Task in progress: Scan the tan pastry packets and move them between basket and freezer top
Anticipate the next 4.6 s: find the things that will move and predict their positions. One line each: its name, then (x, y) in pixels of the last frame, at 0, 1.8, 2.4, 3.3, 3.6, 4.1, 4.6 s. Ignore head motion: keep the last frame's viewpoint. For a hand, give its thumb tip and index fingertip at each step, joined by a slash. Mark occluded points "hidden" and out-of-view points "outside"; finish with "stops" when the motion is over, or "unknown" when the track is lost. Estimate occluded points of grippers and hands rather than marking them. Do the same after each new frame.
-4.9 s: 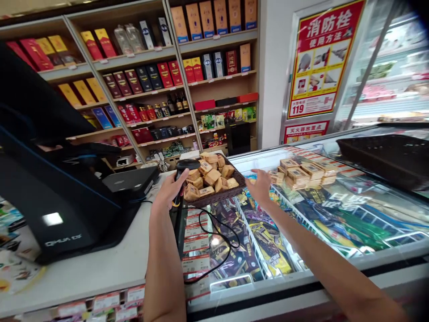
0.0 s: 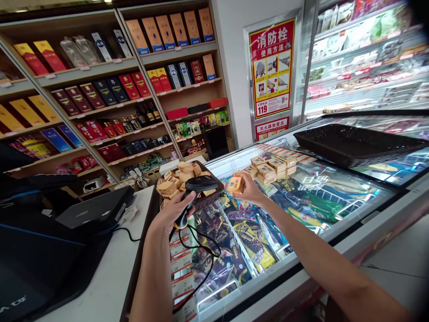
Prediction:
black corded barcode scanner: (198, 188) (159, 193) (196, 187) (207, 185) (192, 184) (175, 184) (172, 184)
tan pastry packet: (235, 184) (251, 186) stops
tan pastry packet: hidden (197, 190) (236, 182) (241, 176) (246, 168) stops
left hand: (198, 191)/(195, 201) (164, 192)/(163, 204) (196, 189)/(194, 198) (210, 191)/(206, 199) (197, 188)/(193, 196) (179, 189)/(178, 196) (179, 188)/(177, 193)
right hand: (232, 194)/(234, 177) (193, 196)/(194, 186) (236, 189)/(242, 178) (238, 182)/(242, 175) (246, 171)/(246, 168) (203, 189)/(202, 185) (203, 188)/(205, 174)

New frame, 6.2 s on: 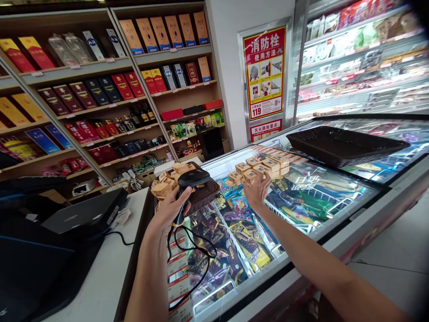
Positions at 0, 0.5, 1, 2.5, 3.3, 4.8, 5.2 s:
black corded barcode scanner: (191, 182) (155, 191) hidden (195, 188) (198, 186) (173, 186) (190, 186)
tan pastry packet: hidden (158, 216) (156, 211) (228, 179) (232, 179) (232, 172) (232, 172)
tan pastry packet: hidden hidden hidden hidden hidden (211, 184) (226, 181)
left hand: (194, 186)/(189, 196) (160, 193)/(157, 203) unknown
right hand: (247, 182)/(254, 173) (222, 189)/(222, 183) (153, 218)/(166, 205) (225, 188)/(234, 172) (230, 185)/(231, 177) (211, 186)/(216, 178) (231, 178)/(230, 175)

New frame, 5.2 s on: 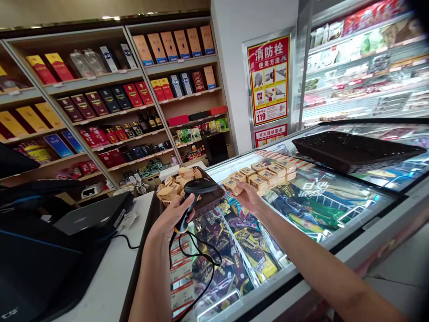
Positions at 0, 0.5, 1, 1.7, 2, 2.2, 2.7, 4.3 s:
black corded barcode scanner: (196, 191) (204, 192) (203, 191) (199, 191) (189, 190) (164, 191) (161, 192) (202, 192)
tan pastry packet: (232, 185) (230, 187) (231, 186) (244, 190) stops
left hand: (199, 193)/(192, 205) (207, 197)/(202, 204) (206, 195)/(197, 205) (201, 194)/(196, 203) (193, 193)/(188, 204) (170, 193)/(168, 204) (164, 194)/(164, 205) (204, 196)/(199, 204)
right hand: (236, 183)/(235, 179) (234, 191)/(232, 177) (227, 195)/(235, 181) (249, 195)/(245, 191) (249, 192)/(244, 188) (216, 194)/(215, 193) unknown

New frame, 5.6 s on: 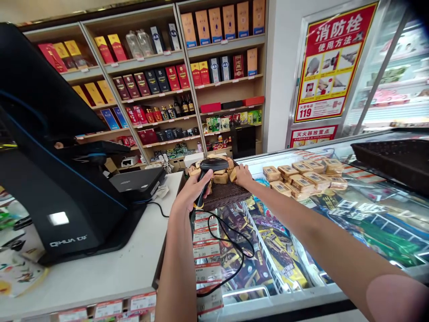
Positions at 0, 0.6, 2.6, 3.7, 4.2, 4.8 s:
black corded barcode scanner: (210, 168) (225, 169) (251, 173) (192, 166) (194, 166) (237, 170)
tan pastry packet: (235, 174) (255, 171) hidden (337, 173) stops
tan pastry packet: hidden hidden hidden (225, 160) (219, 158) (298, 174)
left hand: (217, 170)/(212, 181) (230, 170)/(223, 181) (254, 177)/(241, 187) (198, 167)/(194, 178) (200, 167)/(197, 180) (242, 173)/(231, 184)
right hand: (232, 178)/(233, 170) (257, 179)/(262, 166) unknown

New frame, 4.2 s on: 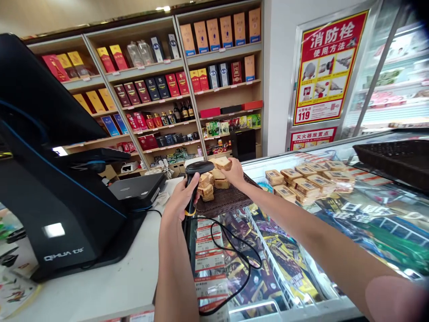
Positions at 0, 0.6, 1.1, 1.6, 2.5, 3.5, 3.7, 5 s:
black corded barcode scanner: (196, 172) (242, 174) (252, 177) (257, 181) (248, 178) (193, 172) (197, 172) (252, 180)
tan pastry packet: (221, 163) (279, 179) (275, 181) (281, 178) (338, 167) (334, 167) stops
tan pastry packet: hidden hidden hidden hidden hidden (204, 178) (218, 176) hidden
left hand: (202, 172)/(199, 185) (247, 178)/(236, 189) (256, 183)/(247, 192) (263, 187)/(249, 196) (254, 182)/(243, 190) (198, 174)/(195, 187) (203, 173)/(200, 185) (258, 185)/(247, 194)
right hand: (224, 169)/(228, 160) (276, 190)/(286, 177) (284, 180)/(279, 179) (290, 177)/(280, 183) (339, 175)/(347, 164) (200, 185)/(204, 175) (218, 181)/(224, 176) unknown

